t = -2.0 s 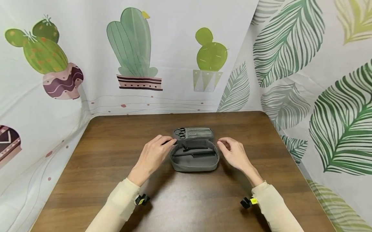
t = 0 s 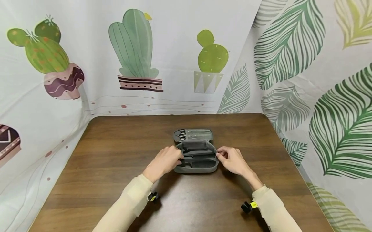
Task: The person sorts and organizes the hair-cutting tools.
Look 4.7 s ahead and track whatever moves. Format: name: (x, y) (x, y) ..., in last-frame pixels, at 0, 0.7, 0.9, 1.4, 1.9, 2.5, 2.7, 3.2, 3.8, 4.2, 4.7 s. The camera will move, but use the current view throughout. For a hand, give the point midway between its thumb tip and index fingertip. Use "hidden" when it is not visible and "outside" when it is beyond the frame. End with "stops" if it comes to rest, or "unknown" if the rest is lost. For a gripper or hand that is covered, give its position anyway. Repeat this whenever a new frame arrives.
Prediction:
left hand: (177, 162) (178, 161) (178, 161) (177, 159) (179, 162) (176, 137) (170, 132) (171, 136) (172, 139) (171, 136) (171, 135)

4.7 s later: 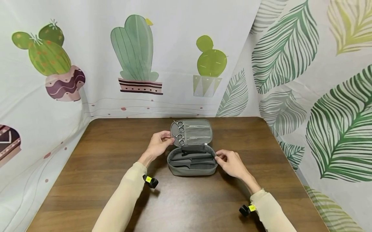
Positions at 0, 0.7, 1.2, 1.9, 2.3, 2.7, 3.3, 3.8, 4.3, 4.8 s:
left hand: (170, 137) (170, 137) (170, 139) (169, 143) (169, 145) (169, 147) (169, 149) (169, 150) (184, 155) (185, 156)

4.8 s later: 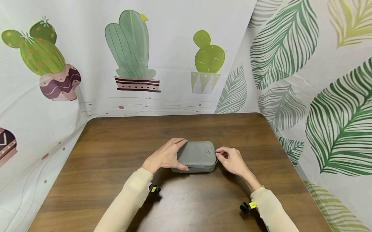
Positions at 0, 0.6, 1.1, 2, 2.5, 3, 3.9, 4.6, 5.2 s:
right hand: (212, 153) (212, 149) (206, 139) (202, 143) (204, 142) (208, 143) (215, 153) (215, 165) (205, 168)

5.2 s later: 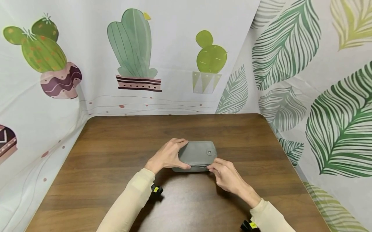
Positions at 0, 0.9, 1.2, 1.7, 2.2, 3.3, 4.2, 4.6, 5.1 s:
left hand: (185, 153) (185, 154) (185, 154) (185, 154) (185, 154) (188, 158) (191, 172) stops
right hand: (206, 168) (194, 169) (193, 171) (198, 161) (198, 154) stops

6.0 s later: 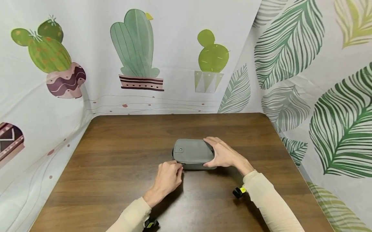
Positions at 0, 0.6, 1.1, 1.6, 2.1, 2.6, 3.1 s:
left hand: (177, 169) (166, 167) (163, 156) (167, 145) (171, 141) (176, 140) unknown

